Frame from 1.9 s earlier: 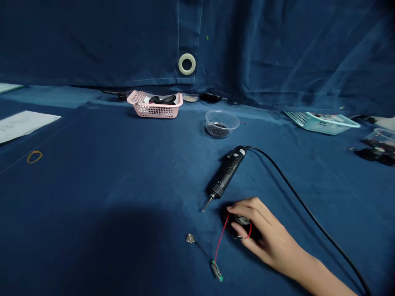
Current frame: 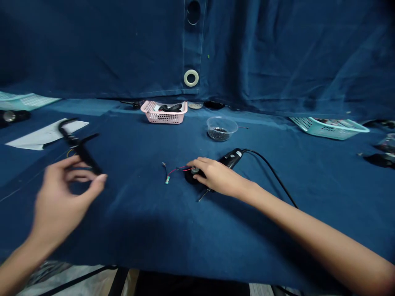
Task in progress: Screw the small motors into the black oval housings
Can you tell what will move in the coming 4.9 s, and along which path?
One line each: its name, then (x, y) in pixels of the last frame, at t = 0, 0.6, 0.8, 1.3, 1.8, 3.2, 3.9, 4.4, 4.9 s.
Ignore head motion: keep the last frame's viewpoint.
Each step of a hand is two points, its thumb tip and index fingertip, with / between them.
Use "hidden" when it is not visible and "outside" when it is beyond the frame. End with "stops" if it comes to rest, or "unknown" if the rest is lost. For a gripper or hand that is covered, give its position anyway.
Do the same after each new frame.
black electric screwdriver: (226, 164) (226, 164) (226, 164) (226, 164) (226, 164) (229, 171) (252, 160) stops
black oval housing: (81, 150) (200, 156) (199, 165) (223, 157) (226, 165) (207, 156) (214, 163) (220, 173) (218, 174)
left hand: (116, 171)/(97, 153) (197, 180)/(191, 158) (195, 170)/(192, 159) (174, 157)/(186, 153) (195, 165)/(202, 154) (203, 164)/(199, 148) (217, 169)/(210, 150) (197, 184)/(204, 164) (197, 185)/(204, 165)
right hand: (195, 174)/(187, 166) (203, 156)/(202, 139) (204, 156)/(199, 151) (226, 142)/(215, 141) (229, 150)/(220, 145) (226, 183)/(217, 173) (218, 178)/(209, 152) (219, 184)/(210, 165) (218, 187)/(209, 169)

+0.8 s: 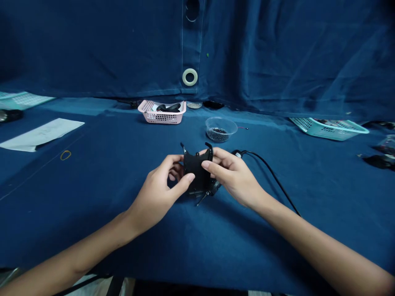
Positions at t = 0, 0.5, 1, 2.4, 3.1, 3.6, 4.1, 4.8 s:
black electric screwdriver: (221, 177) (221, 177) (221, 177) (228, 174) (252, 162) stops
black oval housing: (197, 170) (222, 161) (225, 169) (206, 160) (213, 167) (219, 176) (217, 177) (212, 181)
left hand: (194, 175)/(190, 163) (172, 161)/(184, 156) (193, 169)/(201, 156) (201, 167)/(197, 150) (217, 172)/(209, 153) (196, 188)/(203, 167) stops
right hand: (202, 161)/(197, 155) (226, 146)/(215, 144) (229, 153)/(219, 147) (226, 186)/(216, 176) (217, 183)/(208, 155) (218, 187)/(209, 168) (217, 191)/(208, 172) (215, 195)/(205, 177)

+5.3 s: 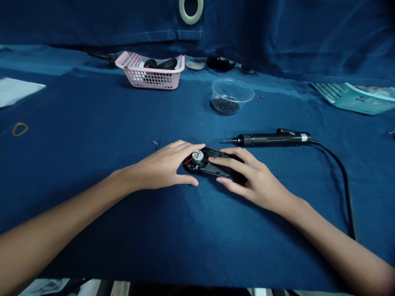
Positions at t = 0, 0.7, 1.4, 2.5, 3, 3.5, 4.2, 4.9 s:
left hand: (199, 182)/(205, 145) (198, 178)/(204, 146) (190, 170)/(205, 147) (191, 171)/(204, 152) (191, 171)/(203, 152) (191, 170)/(202, 152) (191, 170)/(203, 153) (196, 182)/(207, 148)
right hand: (221, 182)/(210, 160) (219, 183)/(210, 163) (220, 186)/(210, 165) (219, 187)/(210, 166) stops

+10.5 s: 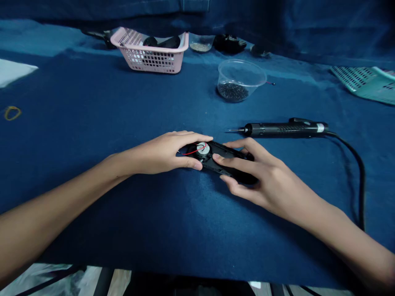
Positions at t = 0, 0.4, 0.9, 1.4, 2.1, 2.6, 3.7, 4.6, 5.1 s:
small motor with black base and red wires: (202, 151) (202, 151) (203, 151) (202, 152) (202, 151) (202, 157) (206, 151) (207, 146) (208, 145)
black oval housing: (225, 161) (225, 161) (224, 162) (224, 163) (224, 163) (223, 164) (224, 158) (225, 154) (226, 153)
left hand: (204, 168)/(213, 140) (206, 172)/(215, 141) (203, 167)/(215, 139) (208, 172)/(220, 143) (210, 171)/(220, 141) (211, 181)/(221, 144) (196, 171)/(212, 138) (202, 167)/(210, 138) (204, 167)/(212, 135)
right hand: (226, 179)/(214, 158) (226, 179)/(214, 158) (227, 179)/(214, 159) (226, 179)/(214, 158) (223, 180)/(215, 151) (223, 181)/(219, 147) (223, 175)/(218, 144) (229, 159)/(222, 144) (229, 161)/(222, 141)

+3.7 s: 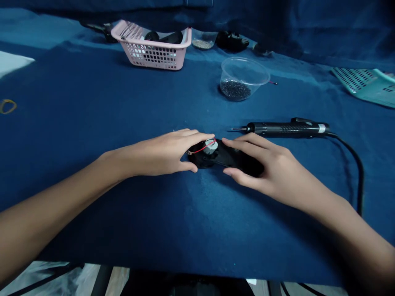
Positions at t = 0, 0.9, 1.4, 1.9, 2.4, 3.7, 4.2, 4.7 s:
small motor with black base and red wires: (209, 149) (211, 144) (212, 142) (216, 142) (214, 134) (220, 139) (225, 143) (218, 136)
black oval housing: (228, 156) (229, 153) (230, 151) (231, 152) (230, 145) stops
left hand: (199, 169)/(215, 136) (206, 165)/(213, 136) (208, 165)/(215, 133) (206, 166)/(217, 124) (207, 151)/(210, 120) (196, 151)/(224, 119) (199, 153)/(236, 120) (199, 152)/(226, 108)
right hand: (227, 174)/(221, 142) (233, 157)/(225, 142) (233, 159)/(226, 139) (232, 166)/(228, 132) (244, 154)/(235, 128) (232, 167)/(234, 123) (235, 163)/(240, 116) (231, 169)/(242, 118)

